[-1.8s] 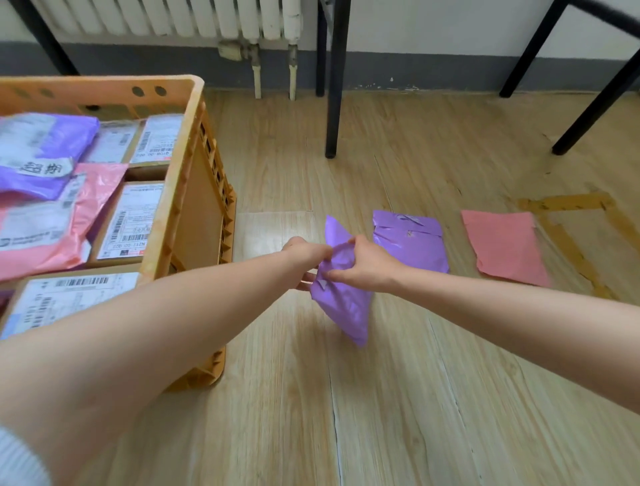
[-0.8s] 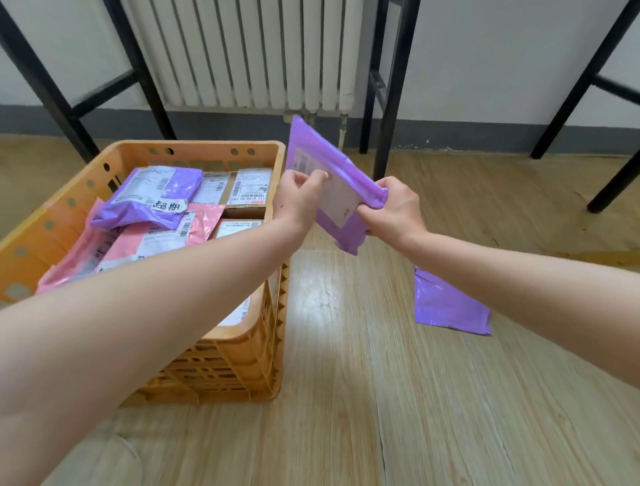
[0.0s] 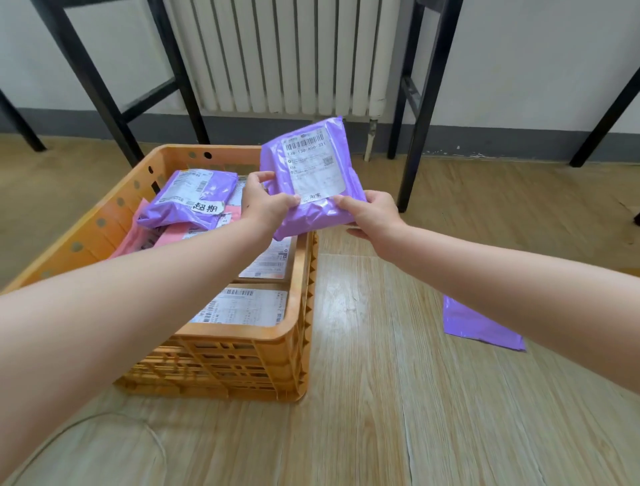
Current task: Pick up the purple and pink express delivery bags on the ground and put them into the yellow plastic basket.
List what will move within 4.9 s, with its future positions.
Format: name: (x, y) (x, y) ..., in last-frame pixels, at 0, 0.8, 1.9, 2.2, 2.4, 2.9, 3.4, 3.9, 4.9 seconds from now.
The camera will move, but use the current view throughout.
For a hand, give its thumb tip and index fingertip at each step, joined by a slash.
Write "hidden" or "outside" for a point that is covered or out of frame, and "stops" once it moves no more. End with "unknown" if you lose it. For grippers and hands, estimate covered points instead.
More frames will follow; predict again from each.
purple mailer bag with white shipping label: (311, 177) (262, 211) (255, 209) stops
purple mailer bag with red numbers on its label: (480, 321) (480, 321) (480, 321) (480, 321) (480, 321) (480, 321) (518, 290) (498, 287) (400, 187)
left hand: (296, 198)/(272, 177) (250, 249)/(225, 189) (363, 204)/(357, 198) (422, 228)/(420, 226) (439, 253)/(438, 247) (456, 313)/(465, 310) (461, 312)/(457, 315) (468, 305)/(464, 304) (390, 210)/(377, 214)
right hand: (335, 198)/(339, 204) (256, 247)/(273, 230) (353, 218)/(355, 209) (420, 248)/(419, 240) (459, 278)/(449, 269) (493, 351)/(482, 325) (497, 356)/(483, 322) (463, 319)/(480, 301) (413, 186)/(419, 186)

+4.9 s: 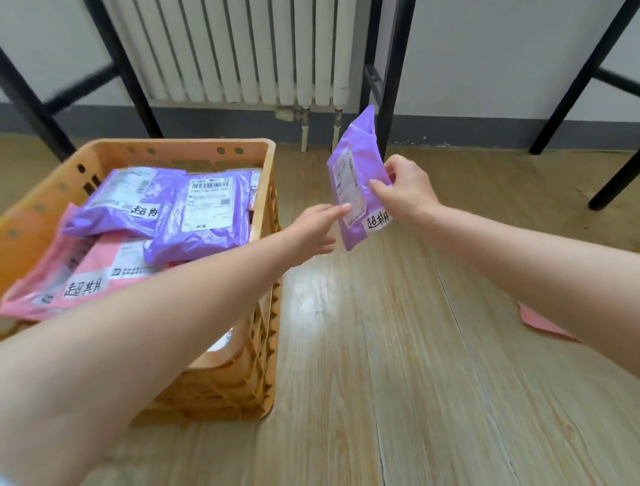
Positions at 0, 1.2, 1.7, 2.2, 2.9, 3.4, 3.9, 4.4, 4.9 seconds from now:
purple mailer bag with red numbers on its label: (360, 180) (132, 206) (140, 216) (137, 208) stops
pink mailer bag with red numbers: (542, 321) (542, 321) (542, 321) (542, 321) (542, 321) (542, 321) (557, 297) (556, 285) (479, 228)
left hand: (351, 206)/(340, 210) (68, 214)/(56, 216) (77, 224)/(61, 199) (207, 185)/(204, 160) (448, 224)/(438, 210) (522, 298)/(519, 285) (536, 325)/(547, 321) (545, 306)/(549, 300) (478, 234)/(460, 234)
right hand: (373, 179)/(381, 180) (153, 207)/(175, 216) (145, 227)/(178, 215) (228, 181)/(231, 165) (452, 257)/(456, 239) (542, 342)/(529, 314) (548, 356)/(529, 323) (557, 343)/(556, 319) (503, 248)/(488, 243)

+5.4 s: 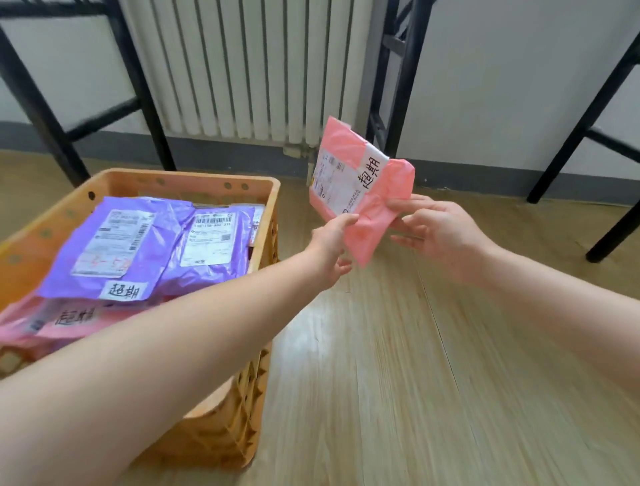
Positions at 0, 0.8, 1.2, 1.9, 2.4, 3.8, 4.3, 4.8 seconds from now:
purple mailer bag with red numbers on its label: (118, 248) (118, 248) (118, 248) (118, 248) (118, 248) (156, 243) (138, 250) (130, 257)
pink mailer bag with red numbers: (358, 190) (169, 225) (130, 217) (106, 249) (100, 245) (154, 198) (124, 202) (104, 211)
purple mailer bag with yellow-marked label: hidden hidden hidden hidden hidden (112, 219) (79, 203) hidden
left hand: (360, 217)/(342, 226) (128, 232)/(127, 214) (108, 214)/(81, 201) (96, 233)/(63, 215) (79, 225)/(58, 212) (107, 235)/(96, 246) (80, 220)/(74, 231) (93, 225)/(92, 231)
right hand: (405, 223)/(384, 209) (216, 229)/(199, 210) (162, 215)/(185, 164) (147, 237)/(166, 182) (160, 307)/(158, 226) (189, 214)/(196, 210) (170, 221)/(175, 210) (152, 231)/(174, 200)

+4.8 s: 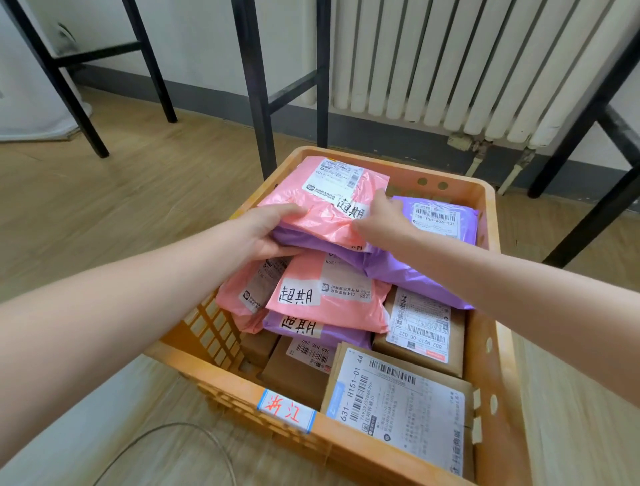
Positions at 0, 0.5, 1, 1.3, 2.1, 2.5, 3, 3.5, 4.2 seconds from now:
purple mailer bag with red numbers on its label: (318, 243) (356, 229) (361, 218) (325, 241) (378, 251) (347, 296) (345, 285) (342, 271) (342, 271)
pink mailer bag with red numbers: (328, 198) (327, 192) (326, 190) (324, 195) (400, 214) (325, 246) (316, 229) stops
purple mailer bag with yellow-marked label: hidden hidden hidden hidden (321, 182) (299, 160) (300, 291) (249, 313) (265, 327)
left hand: (310, 210)/(299, 212) (303, 214)/(294, 207) (299, 214)/(283, 211) (300, 210)/(292, 208) (295, 197)/(294, 181) (259, 175)/(254, 158) (244, 260)/(255, 240) (229, 258)/(244, 247) (240, 306)/(250, 274)
right hand: (356, 225)/(376, 192) (315, 325)/(313, 274) (302, 286)/(308, 275) (345, 211)/(381, 193) (434, 237)/(430, 211) (356, 274)/(350, 242) (361, 235)/(361, 226) (289, 311)/(297, 306) (304, 301)/(302, 279)

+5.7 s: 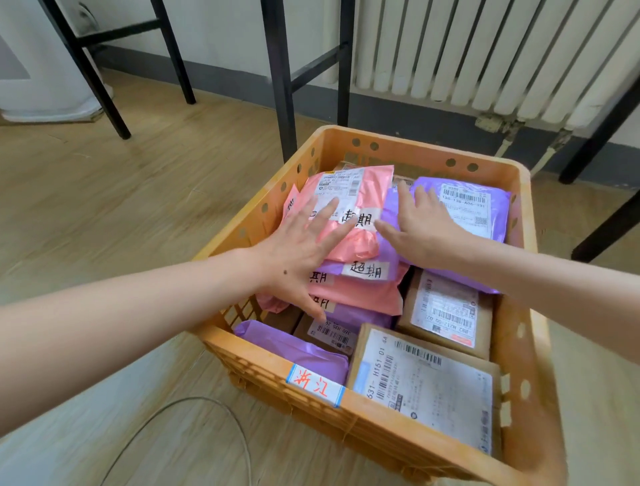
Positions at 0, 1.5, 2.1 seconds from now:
purple mailer bag with white shipping label: (460, 222) (443, 228) (395, 252)
left hand: (327, 315)/(355, 217) (387, 251)/(386, 207) (369, 224)/(373, 196)
right hand: (376, 219)/(404, 183) (410, 220)/(434, 192) (375, 241)/(397, 219)

